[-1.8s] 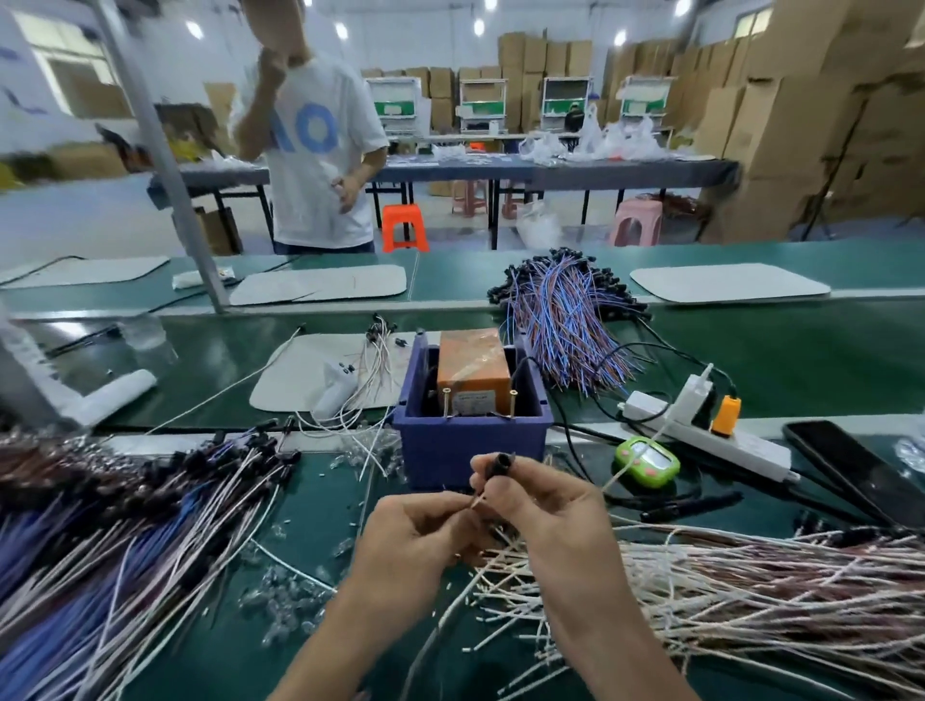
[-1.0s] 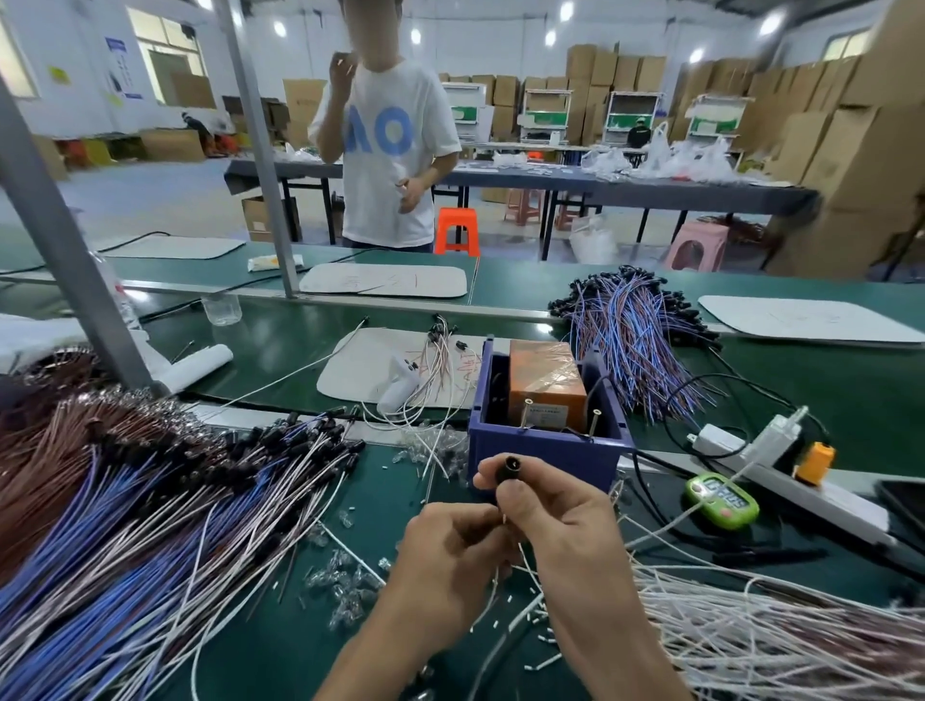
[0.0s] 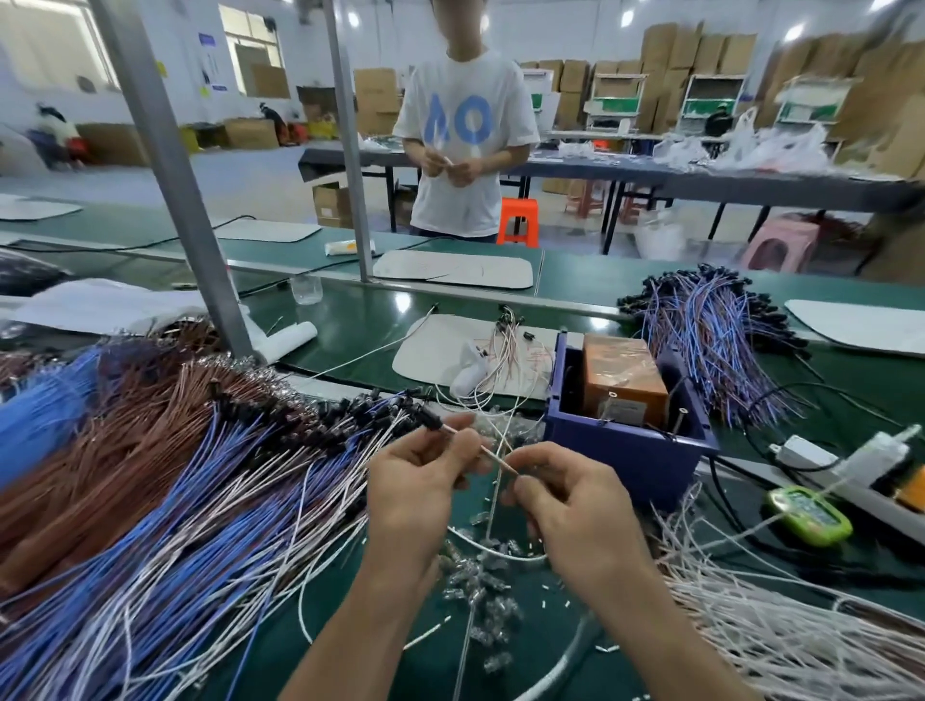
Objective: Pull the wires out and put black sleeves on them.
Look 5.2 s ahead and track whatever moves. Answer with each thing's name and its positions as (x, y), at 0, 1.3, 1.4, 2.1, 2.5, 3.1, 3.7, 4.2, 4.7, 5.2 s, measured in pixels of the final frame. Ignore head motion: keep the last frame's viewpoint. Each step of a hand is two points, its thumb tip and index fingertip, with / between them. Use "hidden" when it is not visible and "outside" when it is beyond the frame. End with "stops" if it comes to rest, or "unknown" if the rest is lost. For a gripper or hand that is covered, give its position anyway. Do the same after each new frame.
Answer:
white and brown wire pair with black socket: (474, 445) (500, 489) (501, 491) (512, 494) (520, 509) (469, 485) (422, 478) (471, 506) (468, 512) (446, 494)
small clear bulb: hidden hidden hidden hidden hidden hidden hidden (523, 512) (535, 528) hidden
left hand: (477, 434)/(478, 416) (526, 486)/(522, 438) (525, 486)/(525, 440) (541, 496)/(543, 447) (556, 513)/(551, 462) (491, 483)/(488, 447) (433, 474)/(425, 435) (482, 504)/(488, 487) (488, 510)/(495, 496) (471, 491)/(463, 475)
right hand: (516, 479)/(500, 472) (497, 488)/(490, 477) (504, 486)/(495, 476) (523, 482)/(508, 476) (528, 495)/(520, 488) (518, 504)/(492, 493) (482, 586)/(469, 581) (525, 514)/(520, 505) (528, 537)/(534, 519) (503, 554)/(490, 535)

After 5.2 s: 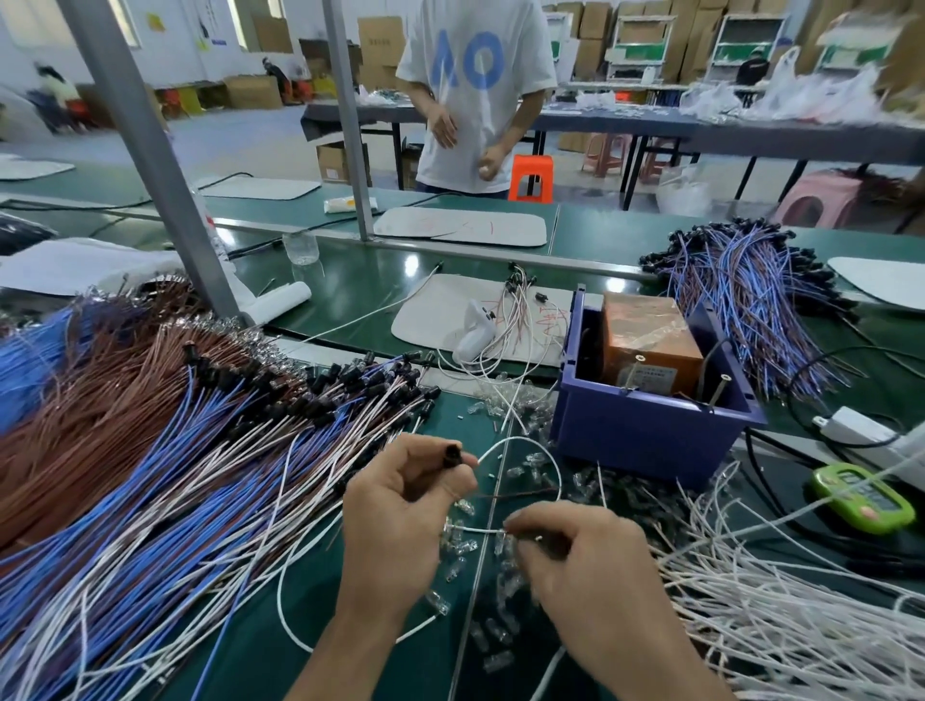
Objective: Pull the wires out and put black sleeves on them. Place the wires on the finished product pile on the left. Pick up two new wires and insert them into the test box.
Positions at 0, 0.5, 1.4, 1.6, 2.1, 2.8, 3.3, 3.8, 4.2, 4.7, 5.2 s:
white and brown wire pair with black socket: (449, 465) (363, 410) (368, 295) stops
white and brown wire pair with black socket: hidden hidden hidden hidden (364, 399) (372, 391) (520, 454) (703, 528) (690, 520) (632, 485) (634, 559)
left hand: (471, 469)/(462, 450) (252, 345)/(267, 340) (357, 413)/(359, 397) (359, 429)/(361, 415) (330, 414)/(342, 408) (378, 431)/(385, 418) (434, 455)/(436, 458) (657, 514)/(669, 542) (628, 524)/(646, 512) (472, 424)/(477, 421) (487, 430)/(511, 441)
right hand: (508, 539)/(494, 518) (436, 428)/(419, 441) (422, 510)/(392, 487) (426, 447)/(383, 443) (414, 395)/(386, 382) (423, 375)/(405, 394) (610, 438)/(596, 450) (738, 543)/(728, 533) (744, 505)/(746, 536) (739, 531)/(744, 529) (777, 532)/(762, 513)

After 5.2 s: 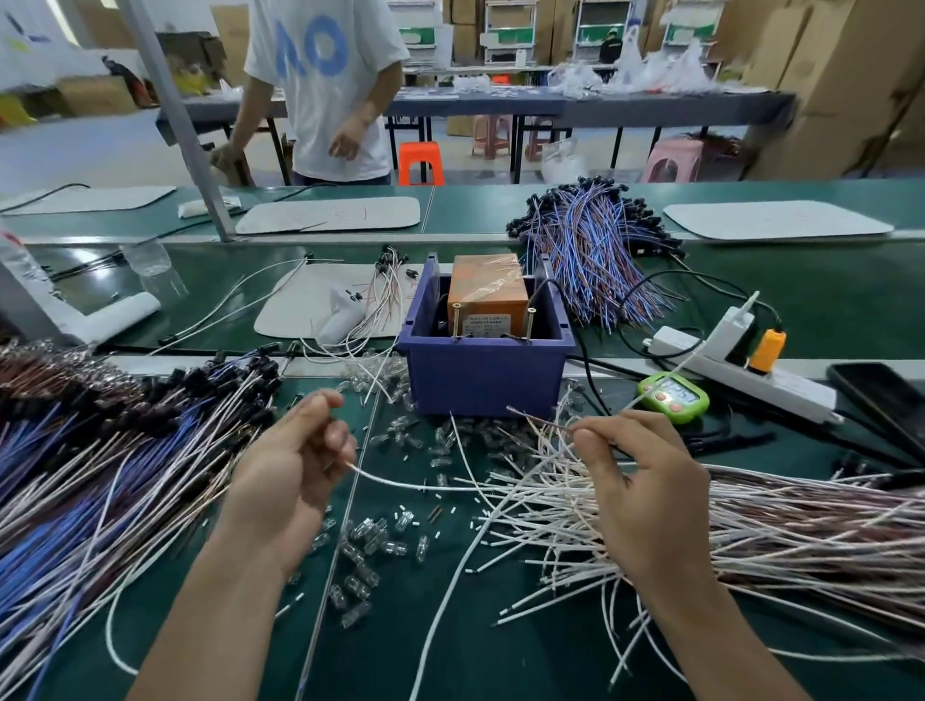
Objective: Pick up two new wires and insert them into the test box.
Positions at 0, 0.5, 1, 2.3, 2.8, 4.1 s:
white and brown wire pair with black socket: (470, 489) (490, 509) (492, 511) (499, 523) (480, 506) (532, 535)
left hand: (323, 401)/(345, 406) (422, 439)/(418, 446) (417, 454)/(427, 452) (396, 429)/(420, 431) (464, 515)/(483, 492) (460, 491)/(466, 479)
right hand: (581, 435)/(573, 422) (545, 462)/(544, 448) (537, 473)/(540, 457) (560, 457)/(564, 444) (494, 520)/(486, 535) (566, 453)/(578, 439)

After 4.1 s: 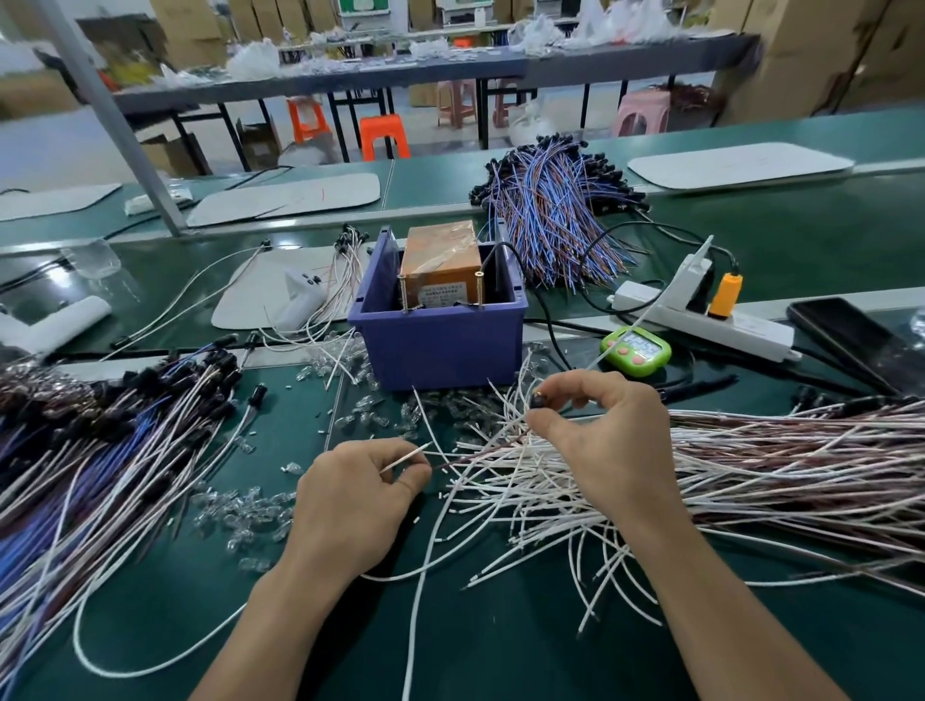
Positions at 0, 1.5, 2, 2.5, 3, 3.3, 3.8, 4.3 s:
white and brown wire pair with black socket: (499, 499) (485, 491) (486, 475) (479, 473) (485, 449) (491, 454) (499, 448) (528, 448)
left hand: (427, 464)/(431, 452) (341, 399)/(342, 389) (360, 370)/(357, 374) (362, 342)/(364, 348) (375, 340)/(383, 349) (381, 341)/(387, 350) stops
right hand: (527, 416)/(535, 400) (538, 360)/(534, 351) (540, 368)/(538, 344) (525, 376)/(525, 363) (553, 317)/(550, 327) (560, 314)/(555, 324) (559, 295)/(559, 307) (584, 326)/(574, 318)

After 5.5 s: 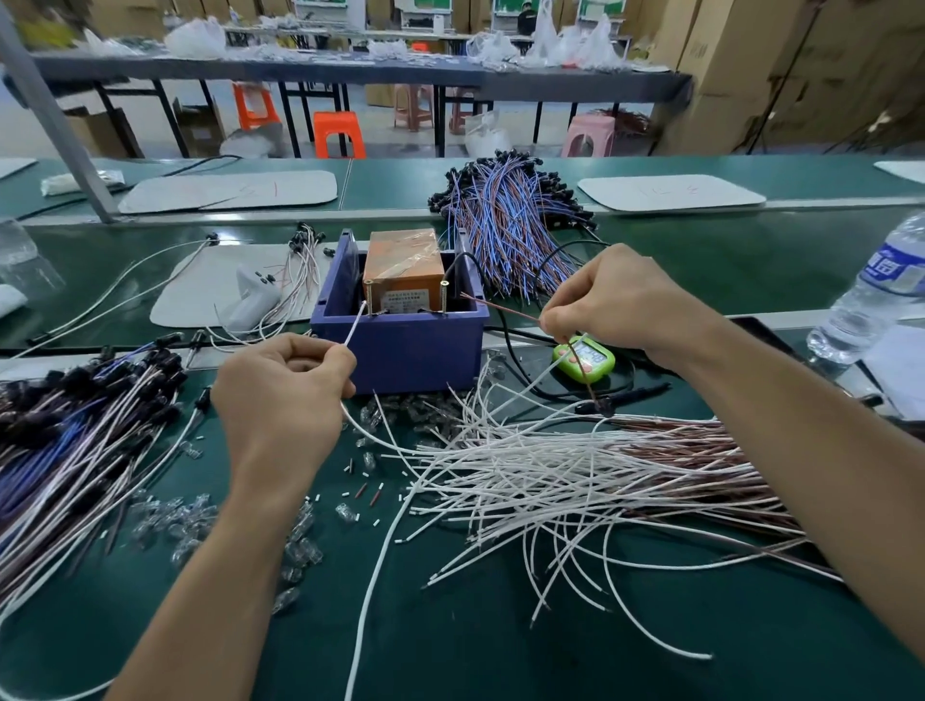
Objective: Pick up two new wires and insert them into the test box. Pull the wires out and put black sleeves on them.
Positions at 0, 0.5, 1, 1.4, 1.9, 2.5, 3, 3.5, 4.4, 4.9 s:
white and brown wire pair with black socket: (484, 451) (487, 454) (482, 451) (483, 447) (482, 447) (406, 492) (453, 446) (502, 388) (395, 461) (383, 456)
left hand: (341, 351)/(347, 360) (350, 346)/(354, 357) (348, 339)/(354, 349) (340, 335)/(348, 344) (346, 335)/(352, 342) (256, 272)/(227, 283) (167, 224)/(206, 257) (425, 421)/(417, 404) (388, 404)/(377, 474) (391, 403)/(367, 479)
right hand: (544, 328)/(536, 324) (524, 322)/(521, 321) (521, 328)/(514, 327) (528, 331)/(521, 331) (519, 334)/(514, 333) (434, 391)/(431, 404) (413, 340)/(413, 389) (586, 346)/(542, 378) (387, 444)/(383, 479) (377, 455)/(374, 480)

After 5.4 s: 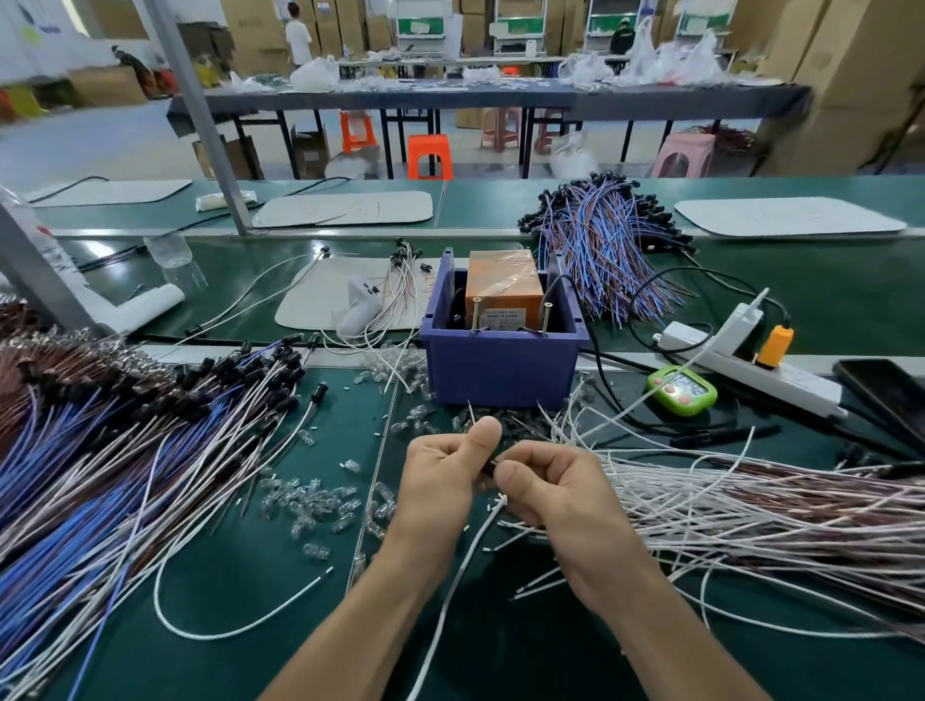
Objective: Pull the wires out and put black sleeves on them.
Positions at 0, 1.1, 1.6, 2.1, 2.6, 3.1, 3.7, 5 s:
white and brown wire pair with black socket: (491, 468) (506, 471) (505, 471) (519, 491) (517, 494) (511, 495) (526, 477) (550, 476)
small clear bulb: hidden hidden (499, 461) (526, 428) (418, 397) hidden hidden hidden
small clear bulb: hidden hidden hidden hidden hidden hidden (393, 418) (539, 465)
left hand: (502, 416)/(484, 486) (510, 429)/(469, 492) (502, 435)/(474, 481) (526, 436)/(523, 416) (408, 409)/(423, 394) (405, 425)/(417, 418) (394, 416)/(390, 422) (542, 467)/(539, 441)
right hand: (489, 468)/(482, 482) (498, 477)/(495, 483) (504, 479)/(501, 479) (499, 501)/(512, 508) (497, 498)/(505, 501) (494, 503)/(501, 503) (513, 488)/(511, 482) (550, 499)/(537, 464)

